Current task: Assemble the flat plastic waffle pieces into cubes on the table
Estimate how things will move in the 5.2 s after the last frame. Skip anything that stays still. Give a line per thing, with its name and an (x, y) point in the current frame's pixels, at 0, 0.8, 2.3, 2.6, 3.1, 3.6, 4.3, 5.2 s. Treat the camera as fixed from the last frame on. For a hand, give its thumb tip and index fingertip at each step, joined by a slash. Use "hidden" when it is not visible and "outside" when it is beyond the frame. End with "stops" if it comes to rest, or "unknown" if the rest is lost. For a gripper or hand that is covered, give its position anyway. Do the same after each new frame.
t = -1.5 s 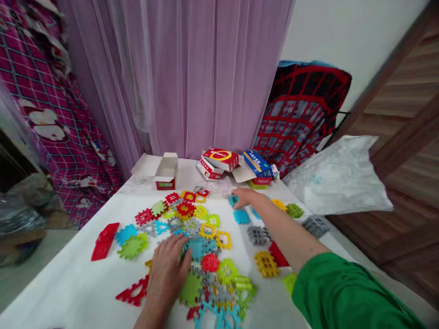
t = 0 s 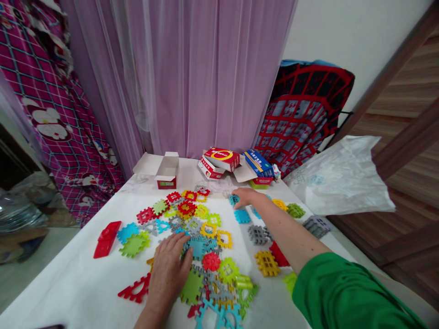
blue waffle frame pieces: (219, 316) (219, 316) (219, 316) (219, 316) outside (206, 306) (200, 274) (211, 287)
pile of colorful waffle pieces: (196, 250) (196, 250) (196, 250) (196, 248) (186, 251) (184, 243) (181, 233) (182, 234)
left hand: (188, 248)/(191, 238) (188, 247)/(191, 238) (174, 215)/(168, 205) (177, 244)/(171, 226) (178, 282)/(181, 257) (199, 314)/(195, 268) (183, 273)/(190, 258) (197, 279)/(195, 264)
right hand: (236, 209)/(232, 195) (238, 189)/(236, 184) (235, 272)/(227, 264) (236, 277)/(232, 267) (223, 262)/(216, 250) (208, 315)/(211, 276) (207, 274)/(206, 256) (210, 292)/(207, 314)

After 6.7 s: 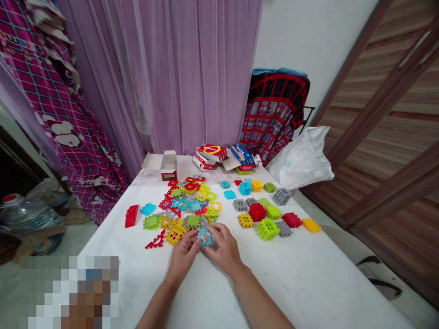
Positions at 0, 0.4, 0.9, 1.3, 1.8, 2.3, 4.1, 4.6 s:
blue waffle frame pieces: (205, 237) (205, 238) (205, 237) (206, 237) (206, 238) (247, 184) (225, 182) (224, 183)
left hand: (200, 240)/(200, 233) (202, 241)/(201, 237) (201, 239)/(200, 236) (201, 239)/(201, 237) (203, 240)/(203, 240) (201, 238)/(202, 237) (197, 235)/(198, 236) (179, 214)/(177, 209)
right hand: (205, 246)/(205, 227) (206, 244)/(206, 226) (206, 246)/(206, 227) (206, 246)/(206, 227) (205, 247)/(203, 229) (251, 191)/(247, 180) (230, 186)/(225, 179) (228, 187)/(223, 181)

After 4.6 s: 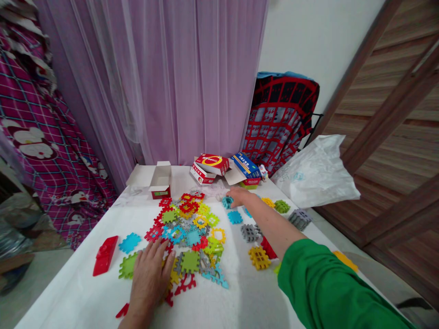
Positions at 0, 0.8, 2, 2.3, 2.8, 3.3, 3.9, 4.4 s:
yellow waffle frame piece: (218, 235) (218, 235) (218, 235) (216, 233) (213, 229) (209, 226) (220, 225) (263, 205)
right hand: (232, 207)/(226, 197) (232, 207)/(226, 198) (222, 203)/(216, 200) (205, 229)/(200, 220) (211, 219)/(208, 220) (208, 230)/(210, 221) (219, 232)/(218, 209) (261, 210)/(261, 191)

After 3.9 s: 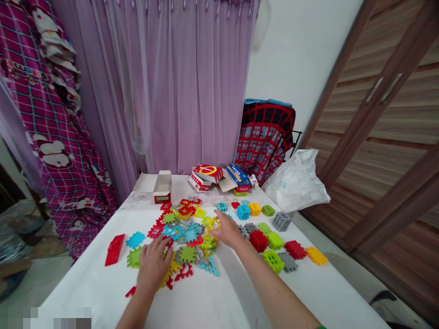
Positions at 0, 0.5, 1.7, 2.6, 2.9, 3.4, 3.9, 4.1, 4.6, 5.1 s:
yellow waffle frame piece: (214, 225) (251, 209) stops
right hand: (213, 231)/(213, 211) (250, 213)/(250, 197) (255, 209)/(254, 197) (254, 209)/(253, 197) (254, 209)/(253, 197) (253, 209)/(253, 198) (252, 208)/(253, 199) (251, 207)/(253, 199) (260, 205)/(252, 200) (257, 210)/(251, 203)

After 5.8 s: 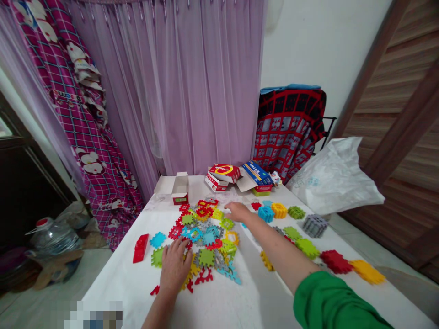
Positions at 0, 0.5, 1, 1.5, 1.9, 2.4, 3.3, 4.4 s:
lime green waffle piece: (217, 214) (216, 216) (203, 226) (191, 244) (192, 240) (194, 240) (214, 225) (225, 233)
right hand: (228, 215)/(224, 209) (218, 222)/(218, 209) (208, 236)/(200, 222) (199, 246)/(188, 240) (202, 242)/(192, 234) (201, 244)/(187, 236) (216, 235)/(209, 217) (226, 241)/(223, 230)

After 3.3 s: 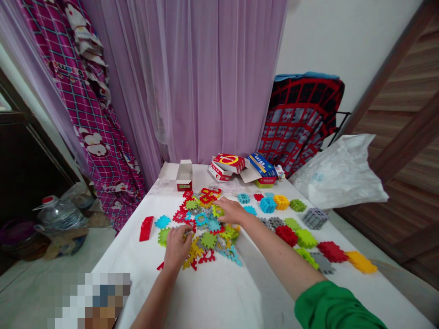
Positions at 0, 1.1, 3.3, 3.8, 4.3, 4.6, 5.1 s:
lime green waffle piece: (217, 211) (227, 219) (303, 251) stops
red triangular waffle piece: (160, 266) (160, 266) (170, 256) stops
left hand: (189, 234)/(193, 231) (190, 233)/(193, 231) (172, 261)/(171, 248) stops
right hand: (218, 221)/(212, 204) (227, 227)/(225, 217) (310, 262)/(293, 245) (309, 265)/(291, 243) (307, 264)/(290, 244) (309, 265)/(289, 242) (287, 223)/(275, 213)

